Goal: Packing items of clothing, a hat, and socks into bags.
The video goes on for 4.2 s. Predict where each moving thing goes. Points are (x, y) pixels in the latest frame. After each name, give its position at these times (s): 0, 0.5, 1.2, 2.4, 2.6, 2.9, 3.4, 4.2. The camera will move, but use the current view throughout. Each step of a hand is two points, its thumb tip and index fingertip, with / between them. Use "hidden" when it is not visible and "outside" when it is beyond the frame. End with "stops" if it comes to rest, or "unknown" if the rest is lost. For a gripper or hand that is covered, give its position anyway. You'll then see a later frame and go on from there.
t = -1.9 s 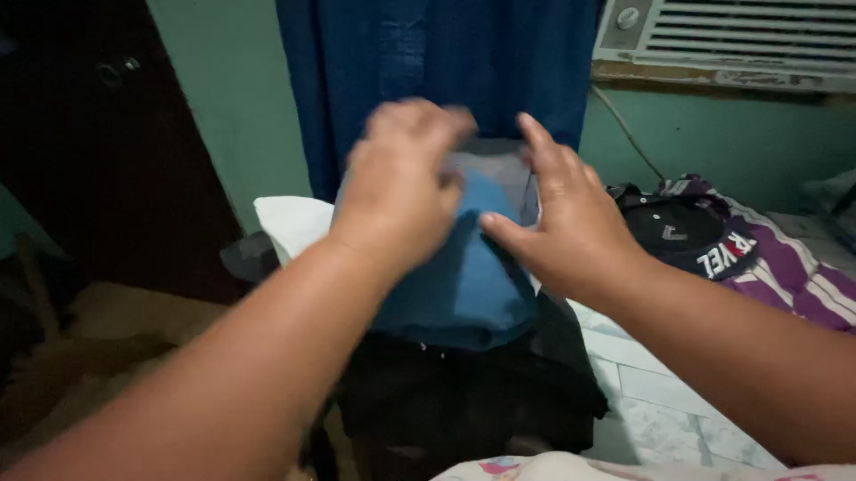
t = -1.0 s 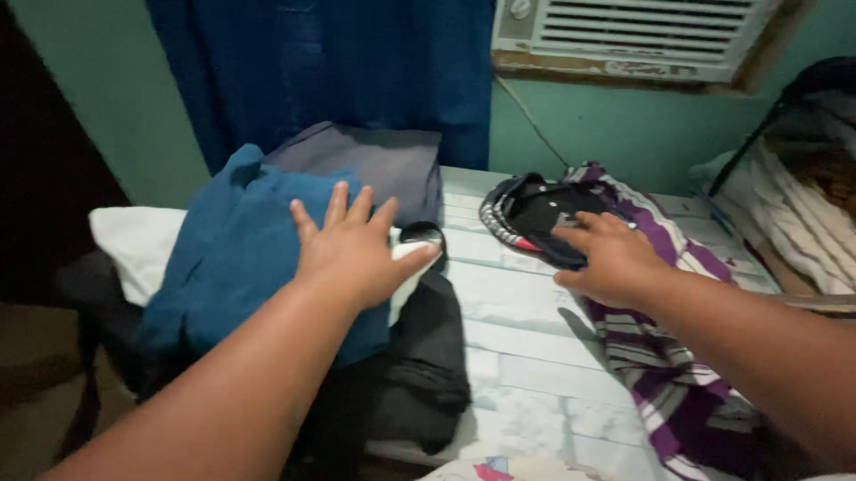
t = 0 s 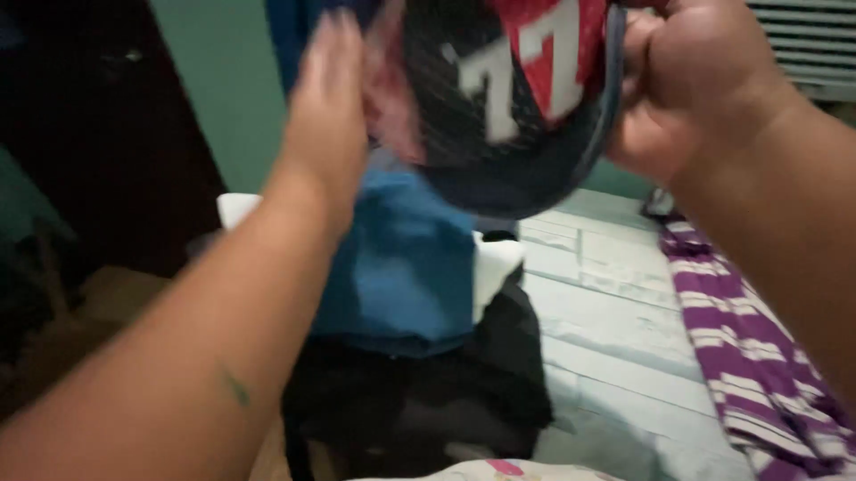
navy and red baseball cap with 77: (492, 94) (368, 227) hidden hidden hidden hidden hidden hidden
purple and white striped shirt: (749, 354) (749, 354) (726, 339) outside outside hidden hidden hidden
left hand: (347, 51)/(344, 21) (463, 245)/(422, 197) (676, 323)/(650, 251) (765, 358)/(779, 305) outside outside unknown
right hand: outside/(554, 5) (579, 233)/(585, 211) (749, 239)/(732, 246) outside outside unknown

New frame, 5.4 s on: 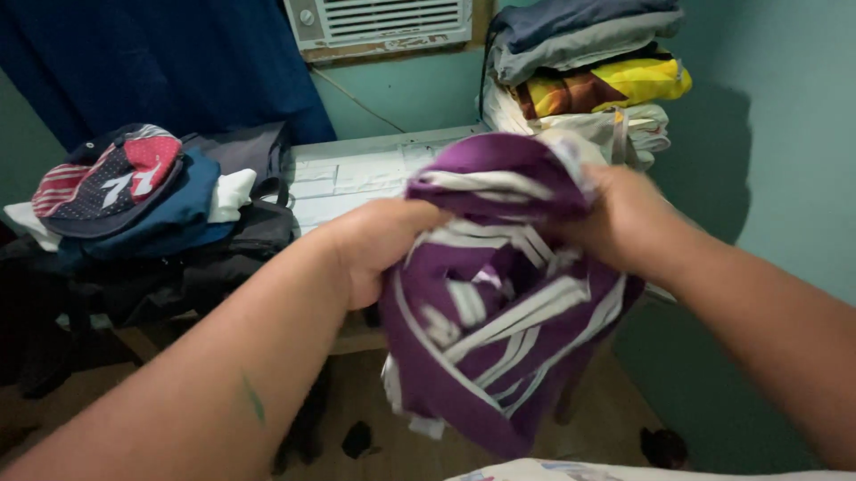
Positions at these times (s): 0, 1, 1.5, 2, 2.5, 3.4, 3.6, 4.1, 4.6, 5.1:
purple and white striped shirt: (498, 287) (480, 304) (518, 262) (476, 342) (548, 270) (532, 245) (559, 243) (583, 232) (469, 271) (460, 298)
left hand: (463, 208)/(476, 228) (489, 201)/(497, 229) (377, 285)/(391, 276) (521, 247)/(505, 224) (466, 231)/(481, 280) (529, 83)/(568, 121) (546, 71)/(573, 117) (563, 54)/(613, 117) (347, 129)/(383, 166) (447, 168)/(485, 192)
right hand: (542, 228)/(545, 208) (530, 191)/(519, 247) outside/(620, 27) (531, 233)/(513, 241) (614, 103)/(581, 119) (495, 270)/(455, 290) (548, 231)/(481, 246) (496, 226)/(462, 248) (605, 139)/(571, 151) (502, 216)/(476, 217)

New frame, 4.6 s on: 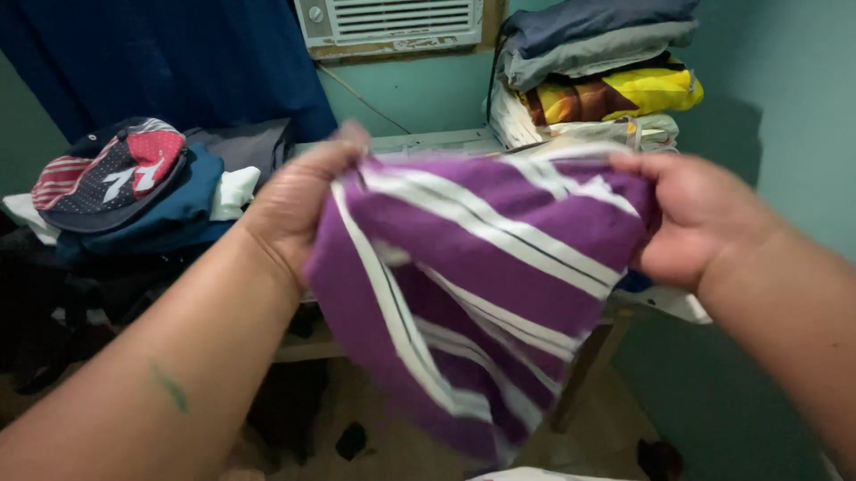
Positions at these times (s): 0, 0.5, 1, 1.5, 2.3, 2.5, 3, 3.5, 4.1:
purple and white striped shirt: (475, 281) (465, 308) (469, 288) (458, 285) (484, 268) (458, 310) (484, 273) (532, 332) (504, 330)
left hand: (357, 135)/(392, 173) (456, 177)/(494, 203) (487, 210)/(514, 234) (445, 178)/(472, 198) (441, 225)/(446, 243) (436, 186)/(453, 202) (391, 160)/(420, 179) (468, 310)/(465, 246) (501, 224)/(501, 197)
right hand: (616, 152)/(580, 163) (510, 226)/(483, 226) (500, 232)/(478, 244) (494, 241)/(478, 213) (583, 127)/(580, 125) (550, 162)/(554, 148) (615, 155)/(587, 153) (508, 153)/(468, 168) (528, 236)/(509, 244)

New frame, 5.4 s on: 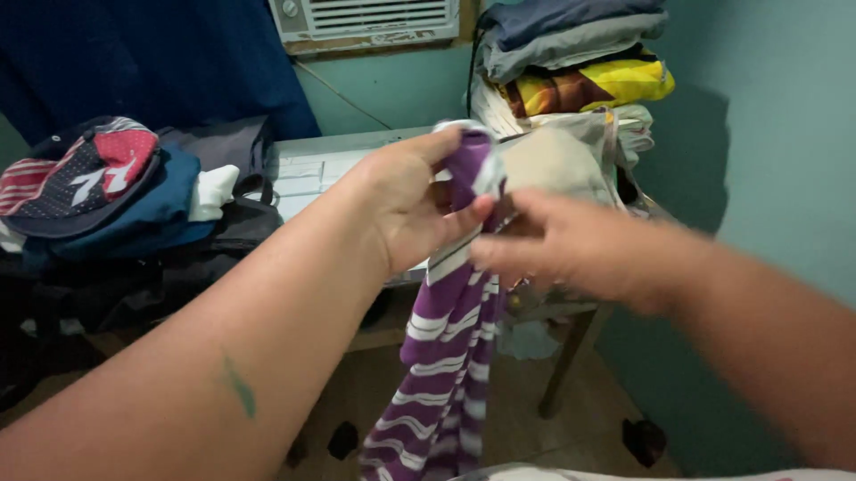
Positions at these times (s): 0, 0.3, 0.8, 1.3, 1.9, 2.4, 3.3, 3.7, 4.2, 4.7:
purple and white striped shirt: (448, 321) (454, 279) (491, 295) (452, 309) (467, 292) (478, 310) (487, 319) (542, 270) (506, 320) (488, 296)
left hand: (446, 127)/(473, 146) (484, 140)/(493, 138) (426, 108)/(468, 149) (404, 80)/(477, 114) (432, 112)/(483, 145) (410, 197)/(435, 213) (480, 191)/(494, 186) (466, 313)/(455, 291) (322, 255)/(303, 241) (287, 218)/(286, 201)
right hand: (480, 251)/(478, 237) (502, 199)/(478, 210) (530, 144)/(508, 160) (566, 160)/(475, 210) (507, 237)/(454, 297) (584, 191)/(560, 204) (503, 223)/(486, 216) (547, 72)/(504, 101) (627, 191)/(635, 196) (627, 195)/(618, 194)

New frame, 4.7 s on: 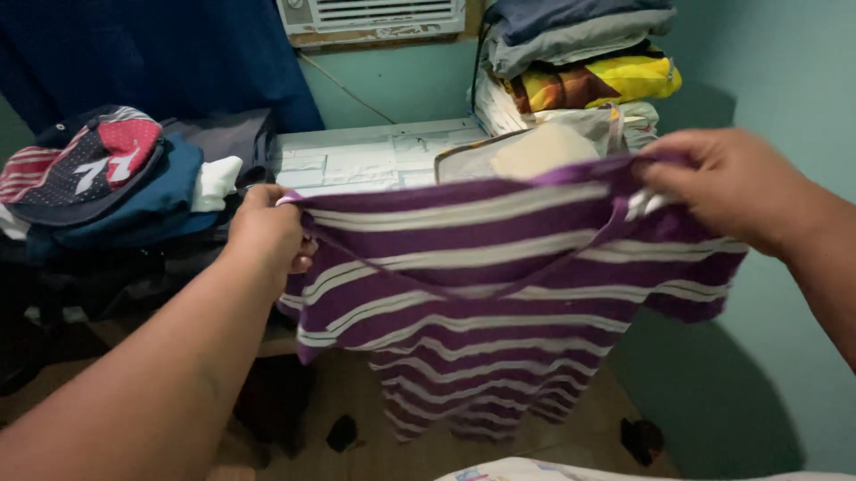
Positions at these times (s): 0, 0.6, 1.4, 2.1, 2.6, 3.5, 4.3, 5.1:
purple and white striped shirt: (495, 287) (491, 305) (513, 267) (487, 278) (491, 301) (527, 286) (442, 281) (446, 256)
left hand: (295, 208)/(294, 191) (295, 236)/(309, 199) (319, 202)/(313, 193) (327, 151)/(342, 162) (376, 176)/(393, 206) (514, 180)/(498, 153) (481, 216)/(476, 223) (469, 113)/(431, 85)
right hand: (637, 187)/(628, 186) (622, 187)/(614, 200) (697, 139)/(677, 147) (692, 142)/(673, 166) (614, 148)/(588, 156) (529, 194)/(477, 163) (524, 205)/(522, 199) (497, 196)/(462, 187)

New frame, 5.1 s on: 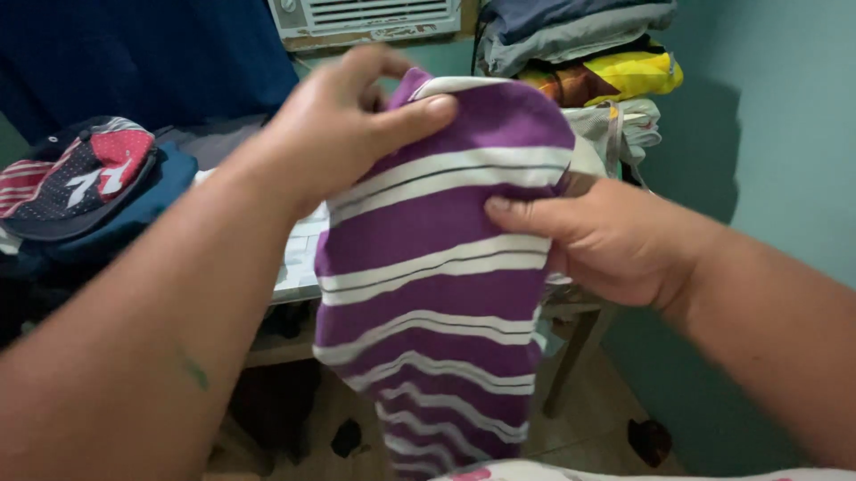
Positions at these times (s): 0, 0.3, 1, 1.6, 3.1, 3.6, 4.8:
purple and white striped shirt: (441, 267) (488, 274) (481, 277) (454, 298) (430, 271) (360, 246) (333, 215)
left hand: (462, 123)/(425, 94) (405, 246)/(480, 268) (465, 262)/(511, 284) (451, 221)/(500, 228) (362, 185)/(388, 172) (296, 149)/(322, 146) (267, 274)/(294, 260)
right hand: (491, 208)/(456, 197) (519, 141)/(492, 167) (577, 81)/(539, 114) (503, 226)/(472, 251) (502, 228)/(489, 209) (445, 120)/(437, 135) (435, 266)/(425, 254)

